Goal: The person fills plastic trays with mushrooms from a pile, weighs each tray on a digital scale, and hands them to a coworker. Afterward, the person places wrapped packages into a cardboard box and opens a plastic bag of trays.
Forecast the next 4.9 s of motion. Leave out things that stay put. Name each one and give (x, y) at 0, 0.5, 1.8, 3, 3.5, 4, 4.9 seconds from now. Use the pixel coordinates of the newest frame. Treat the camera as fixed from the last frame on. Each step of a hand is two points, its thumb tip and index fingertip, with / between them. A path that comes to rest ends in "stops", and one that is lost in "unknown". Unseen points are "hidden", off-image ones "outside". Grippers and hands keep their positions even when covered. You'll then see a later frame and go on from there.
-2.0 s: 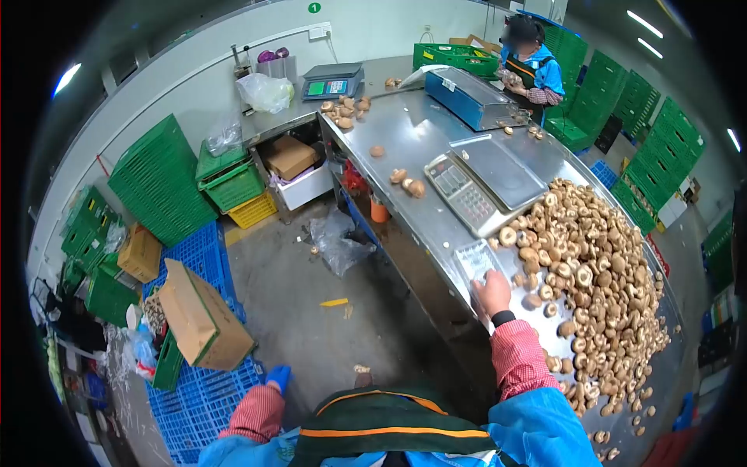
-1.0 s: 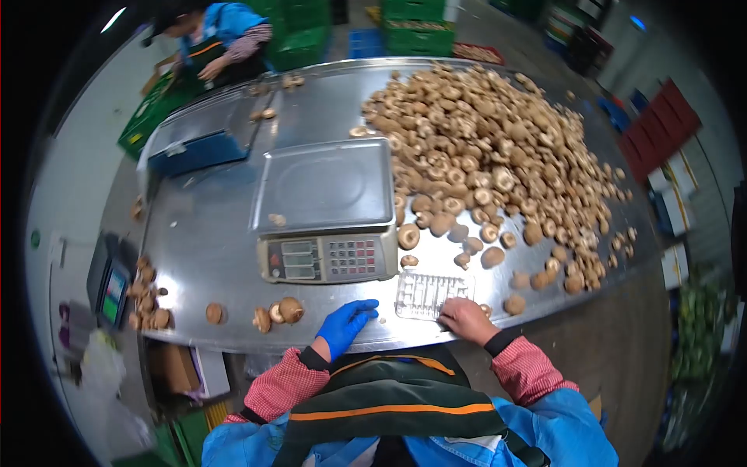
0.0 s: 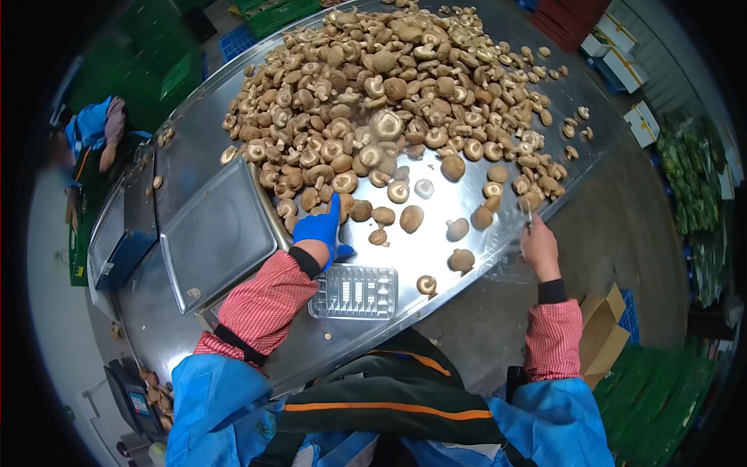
clear plastic mushroom tray: (510, 248) (377, 192) (226, 231) (224, 227) (224, 227) (224, 227) (218, 229)
small brown mushroom: hidden hidden hidden hidden (152, 270) (161, 346) (163, 405)
left hand: (347, 254)/(333, 196) (368, 216)/(329, 163) (208, 205)/(212, 192) (174, 299)/(179, 286) (189, 258)/(177, 239) (176, 343)/(169, 337) (204, 270)/(201, 271)
right hand: (526, 227)/(532, 219) (393, 166)/(394, 164) (242, 228)/(250, 225) (177, 251)/(179, 245) (198, 211)/(204, 223) (171, 248)/(175, 238) (239, 235)/(243, 221)

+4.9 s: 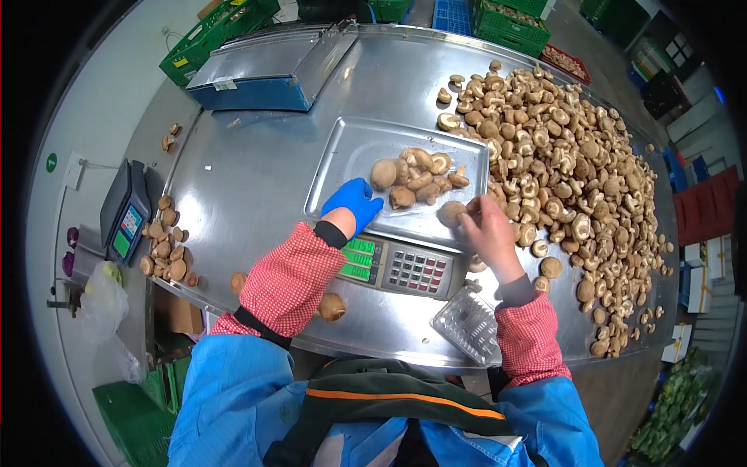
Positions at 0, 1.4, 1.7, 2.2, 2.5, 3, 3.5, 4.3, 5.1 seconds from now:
clear plastic mushroom tray: (417, 179) (295, 71) (282, 60) stops
clear plastic mushroom tray: hidden hidden hidden hidden (501, 330) (560, 305) (521, 231) (516, 230) (405, 182)
left hand: (378, 201)/(365, 194) (276, 95)/(280, 89) (263, 81)/(270, 79) (430, 217)/(431, 251) (497, 310)/(504, 308) (472, 216)/(505, 188) (511, 251)/(527, 201) (524, 211)/(510, 196) (380, 147)/(383, 128)
right hand: (462, 217)/(474, 211) (450, 341)/(456, 336) (451, 344)/(454, 339) (474, 345)/(478, 345) (529, 331)/(566, 317) (577, 285)/(582, 280) (549, 225)/(541, 222) (551, 236)/(538, 229) (496, 221)/(505, 214)

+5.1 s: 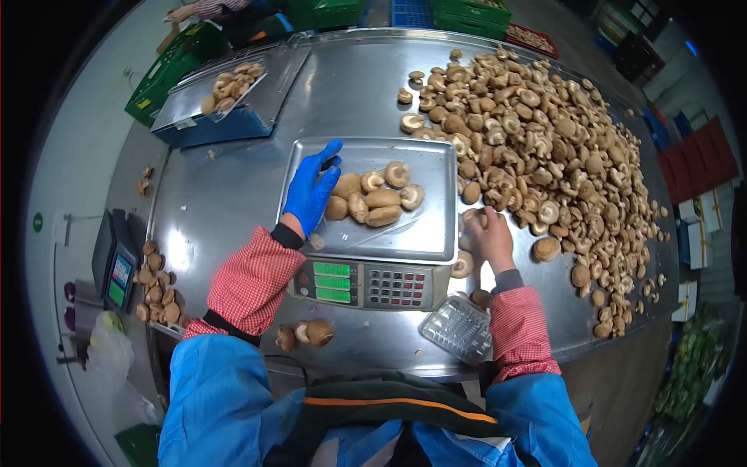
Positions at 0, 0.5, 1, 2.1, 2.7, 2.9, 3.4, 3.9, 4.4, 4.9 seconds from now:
clear plastic mushroom tray: (373, 195) (373, 195) (370, 198) (348, 177) (313, 115) stops
clear plastic mushroom tray: hidden hidden hidden hidden (486, 280) (489, 260) (451, 270) (564, 301) (543, 231) (547, 257)
brown mushroom: (473, 219) (396, 178) (392, 183) (376, 162) hidden hidden hidden hidden hidden hidden
left hand: (335, 169)/(335, 147) (324, 235)/(309, 199) (300, 232)/(300, 230) (303, 198)/(305, 191) (290, 136)/(287, 128) (292, 140)/(289, 137) (437, 265)/(443, 259) (515, 233)/(488, 182) (531, 246)/(535, 190) (548, 287)/(558, 229)
right hand: (474, 221)/(483, 212) (396, 178)/(398, 162) (446, 347)/(459, 335) (455, 350)/(457, 351) (494, 313)/(498, 308) (494, 303)/(500, 300) (444, 312)/(462, 295) (579, 298)/(584, 295) (562, 233)/(564, 232) (562, 257)/(553, 249)

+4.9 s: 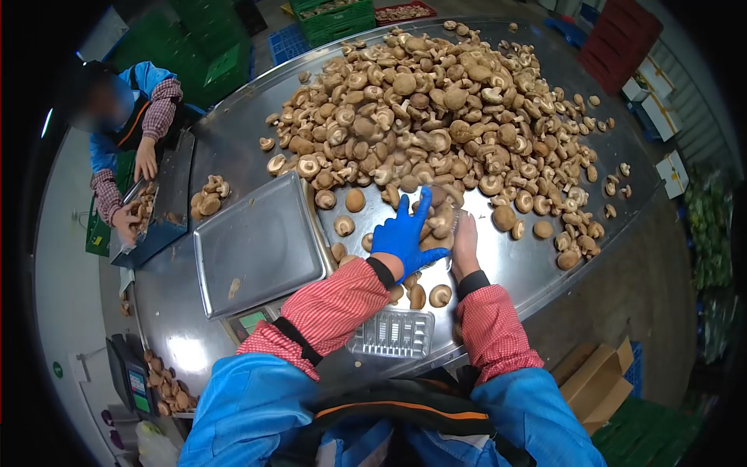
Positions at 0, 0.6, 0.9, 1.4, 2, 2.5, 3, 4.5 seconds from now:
clear plastic mushroom tray: (437, 222) (350, 230) (265, 242) (232, 253) (234, 255) (246, 248) (238, 252) (138, 215)
brown mushroom: hidden hidden (284, 261) (280, 266) (271, 249) hidden hidden hidden
small brown mushroom: hidden hidden hidden hidden hidden (392, 224) (280, 261) hidden
left hand: (444, 253)/(424, 190) (327, 198)/(341, 195) (250, 212)/(264, 205) (196, 236)/(202, 227) (242, 290)/(233, 294) (239, 283)/(236, 285) (240, 288)/(234, 288) (142, 227)/(148, 227)
right hand: (463, 210)/(453, 207) (391, 215)/(371, 218) (278, 242)/(289, 246) (275, 260)/(283, 255) (269, 253)/(287, 246) (392, 230)/(393, 216) (287, 268)/(278, 249) (375, 357)/(372, 352)

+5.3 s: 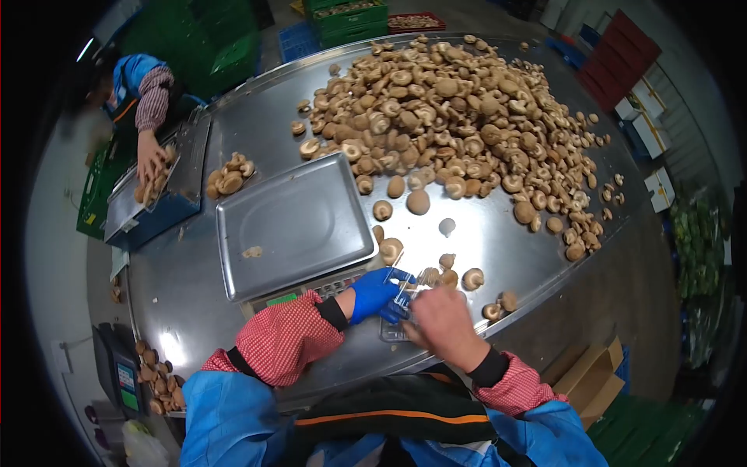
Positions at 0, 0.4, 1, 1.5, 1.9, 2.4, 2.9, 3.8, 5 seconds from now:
clear plastic mushroom tray: (406, 292) (510, 250) (451, 181) (462, 202) (447, 221) (343, 219) (291, 225) (281, 230) (281, 230)
round brown mushroom: hidden hidden hidden hidden hidden hidden hidden (349, 219) (325, 211)
left hand: (407, 286)/(413, 284) (421, 219)/(401, 171) (441, 203)/(420, 157) (475, 210)/(444, 164) (421, 174)/(432, 179) (342, 193)/(331, 177) (278, 211)/(278, 183) (226, 223)/(232, 214) (248, 245)/(243, 240)
right hand: (415, 321)/(420, 305) (518, 238)/(517, 230) (477, 170)/(475, 168) (482, 199)/(468, 199) (481, 218)/(466, 214) (378, 213)/(366, 224) (329, 237)/(331, 243) (346, 220)/(351, 212) (335, 215)/(329, 195)

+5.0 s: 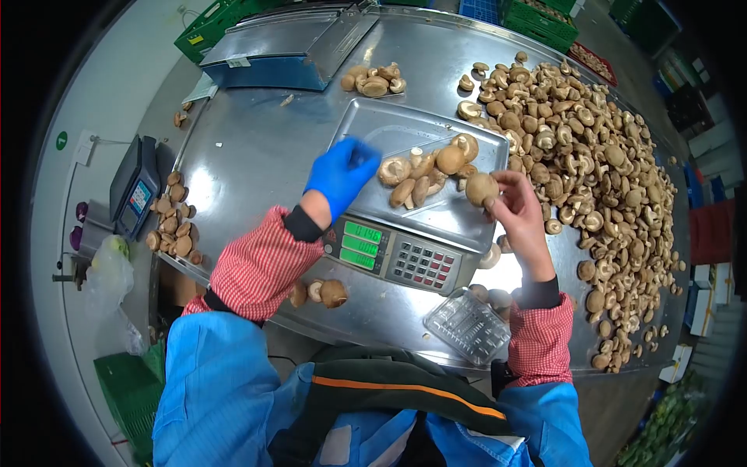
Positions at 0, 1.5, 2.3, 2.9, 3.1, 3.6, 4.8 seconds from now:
clear plastic mushroom tray: (426, 173) (422, 159) (387, 117) (293, 35) stops
clear plastic mushroom tray: hidden hidden (476, 317) (497, 279) (487, 294) (551, 340) (598, 284)
left hand: (379, 163)/(374, 153) (379, 186)/(367, 182) (343, 141)/(348, 134) (279, 57)/(290, 60) (396, 108)/(430, 140) (549, 270)/(551, 242) (580, 298)/(608, 245)
right hand: (489, 200)/(493, 178) (451, 345)/(457, 343) (475, 345)/(480, 345) (497, 315)/(501, 313) (483, 302)/(491, 301) (562, 334)/(562, 324) (612, 289)/(611, 285)

